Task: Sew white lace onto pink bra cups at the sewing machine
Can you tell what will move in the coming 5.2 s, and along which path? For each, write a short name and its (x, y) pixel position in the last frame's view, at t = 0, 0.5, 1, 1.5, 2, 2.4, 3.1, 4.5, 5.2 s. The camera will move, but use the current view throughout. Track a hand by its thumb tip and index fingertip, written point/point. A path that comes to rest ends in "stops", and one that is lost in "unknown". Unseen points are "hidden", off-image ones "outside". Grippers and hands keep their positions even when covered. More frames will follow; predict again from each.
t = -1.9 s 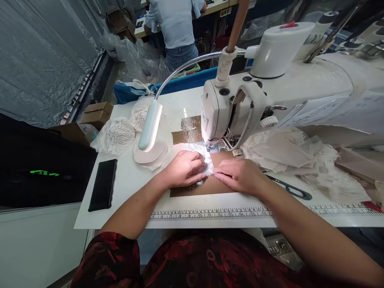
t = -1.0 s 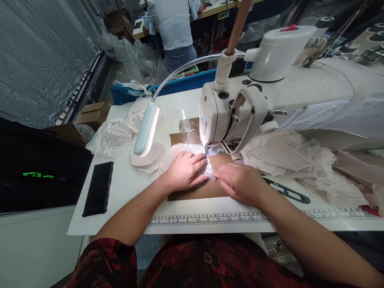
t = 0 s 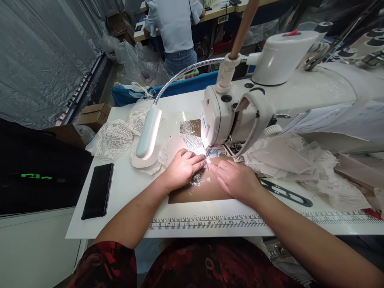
pink bra cup with white lace: (186, 148) (185, 146) (180, 143) (183, 161) (200, 188) (201, 198) (201, 203) stops
black thread snips: (289, 194) (289, 194) (289, 194) (269, 190) (249, 185) (232, 181) (214, 174) stops
left hand: (198, 167)/(207, 163) (195, 160)/(204, 155) (197, 160)/(197, 148) (192, 176)/(196, 177) (197, 175)/(191, 152) (204, 178)/(201, 177) (205, 183)/(207, 180) (206, 182)/(208, 184) (202, 182)/(202, 179)
right hand: (218, 173)/(209, 164) (219, 169)/(207, 160) (232, 180)/(225, 176) (284, 197)/(263, 187) unknown

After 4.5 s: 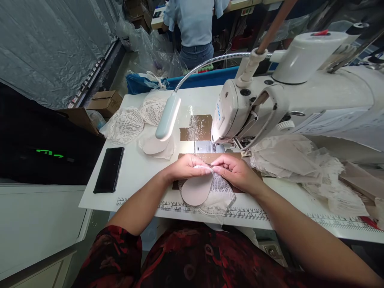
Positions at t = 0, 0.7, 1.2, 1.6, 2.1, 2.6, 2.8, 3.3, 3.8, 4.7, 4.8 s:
pink bra cup with white lace: (204, 191) (206, 191) (205, 191) (205, 191) (205, 193) (207, 197) (209, 197) (209, 201) (209, 198) stops
black thread snips: (218, 166) (220, 167) (220, 168) (218, 167) (214, 168) (215, 172) (220, 172) (222, 175) (221, 173) (214, 169) (214, 169)
left hand: (211, 173)/(213, 175) (208, 172)/(207, 170) (208, 171)/(209, 173) (209, 172)/(205, 176) (210, 175)/(198, 177) (207, 177)/(207, 174) (192, 175)/(188, 171) (212, 177)/(212, 175) (210, 175)/(210, 172) (210, 176)/(209, 176) (210, 175)/(209, 176)
right hand: (213, 168)/(211, 168) (212, 170)/(211, 170) (213, 170)/(210, 168) (213, 168)/(210, 170) (209, 170)/(207, 171) (206, 173)/(204, 169) (210, 172)/(208, 174) (212, 177)/(210, 174) (214, 175)/(210, 173) (216, 171)/(213, 168) (216, 171)/(213, 169)

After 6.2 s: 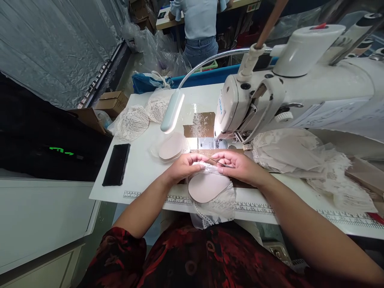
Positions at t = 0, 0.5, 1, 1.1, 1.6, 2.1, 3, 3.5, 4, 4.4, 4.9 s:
pink bra cup with white lace: (211, 190) (213, 189) (215, 199) (230, 203) (229, 201) stops
pink bra cup with white lace: (171, 146) (171, 146) (180, 162) (181, 168) (190, 175) (194, 178) (197, 181) (197, 180) (197, 181) (196, 183) (195, 187)
black thread snips: (221, 163) (223, 161) (212, 186) (222, 182) (212, 158) (217, 157) (215, 158) (214, 157) (209, 159) (209, 160) (207, 161)
left hand: (207, 167)/(208, 161) (188, 163)/(191, 159) (187, 148)/(186, 144) (190, 150)/(188, 152) (195, 156)/(197, 149) (198, 165)/(197, 161) (205, 162)/(202, 162) (205, 162)/(199, 163) (206, 162)/(206, 164) (207, 166)/(201, 169) (208, 170)/(195, 171)
right hand: (217, 170)/(211, 159) (221, 167)/(213, 157) (221, 185)/(216, 190) (229, 182)/(226, 186) (203, 160)/(206, 165) (209, 161)/(210, 164) (207, 160)/(209, 164) (207, 159)/(209, 164) (210, 160)/(206, 159) (209, 161)/(208, 163) (206, 162)/(208, 166)

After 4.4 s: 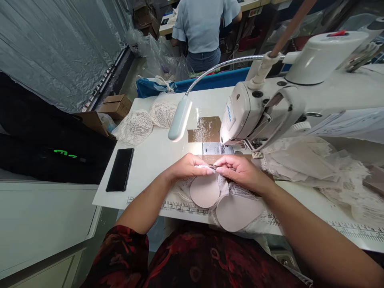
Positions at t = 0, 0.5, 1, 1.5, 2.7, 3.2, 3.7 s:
pink bra cup with white lace: (238, 210) (238, 210) (238, 210) (209, 201) hidden hidden hidden
pink bra cup with white lace: (202, 190) (201, 195) (200, 190) (188, 183) hidden hidden hidden
black thread snips: (216, 167) (213, 168) (219, 173) (225, 180) (380, 214) (355, 211) (328, 210)
pink bra cup with white lace: hidden hidden hidden hidden hidden (345, 162) (327, 158)
left hand: (214, 173)/(207, 176) (215, 178)/(201, 178) (191, 143)/(202, 156) (182, 173)/(181, 172) (296, 197)/(305, 186) (321, 158)/(321, 154) (312, 149)/(309, 147)

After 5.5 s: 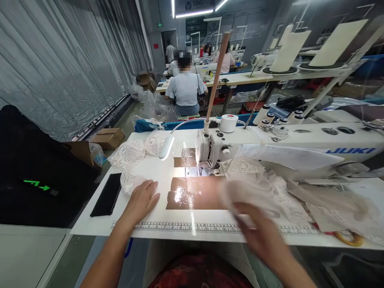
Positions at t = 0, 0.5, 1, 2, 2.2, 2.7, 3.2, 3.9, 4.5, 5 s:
pink bra cup with white lace: (243, 197) (191, 228) (209, 236) (198, 209) (199, 204) (198, 214) (191, 220) (191, 223) (194, 223) (187, 177)
left hand: (159, 194)/(161, 183) (170, 210)/(177, 205) (192, 238)/(192, 198) (178, 199)/(189, 200) (194, 212)/(201, 202) (184, 230)/(185, 213) (192, 222)/(196, 212) (194, 217)/(193, 220) (197, 205)/(191, 210) (203, 182)/(198, 185)
right hand: (226, 230)/(221, 231) (213, 231)/(212, 239) (198, 234)/(201, 233) (210, 207)/(206, 210) (204, 209)/(203, 214) (204, 212)/(204, 210) (196, 211)/(200, 220) (195, 213)/(197, 217) (201, 207)/(203, 211) (212, 184)/(208, 186)

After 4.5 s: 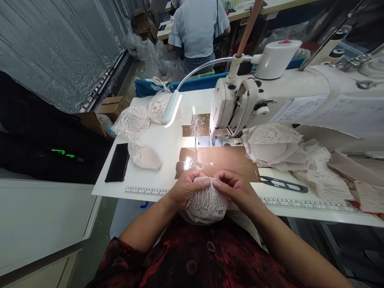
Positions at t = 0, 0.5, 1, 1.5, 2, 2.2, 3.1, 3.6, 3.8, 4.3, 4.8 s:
pink bra cup with white lace: (145, 157) (145, 157) (145, 157) (145, 157) (145, 157) (145, 157) (141, 153) (209, 195) (206, 196) (198, 201) (204, 194)
pink bra cup with white lace: (206, 202) (196, 148) (199, 154) (199, 145) (198, 142) (197, 141) (175, 158) (175, 158) (180, 159) (147, 160) (147, 160)
left hand: (209, 179)/(202, 183) (215, 153)/(210, 157) (212, 156)/(216, 155) (210, 149)/(214, 146) (209, 146)/(213, 143) (207, 148)/(211, 139) (138, 165)/(143, 167) (188, 170)/(188, 165) (183, 166)/(185, 158) (191, 208)/(200, 177) (199, 224)/(213, 174)
right hand: (213, 181)/(215, 184) (227, 156)/(222, 157) (223, 159)/(214, 157) (224, 153)/(214, 150) (224, 155)/(215, 152) (222, 153)/(213, 150) (217, 157)/(210, 153) (208, 187)/(200, 176) unknown

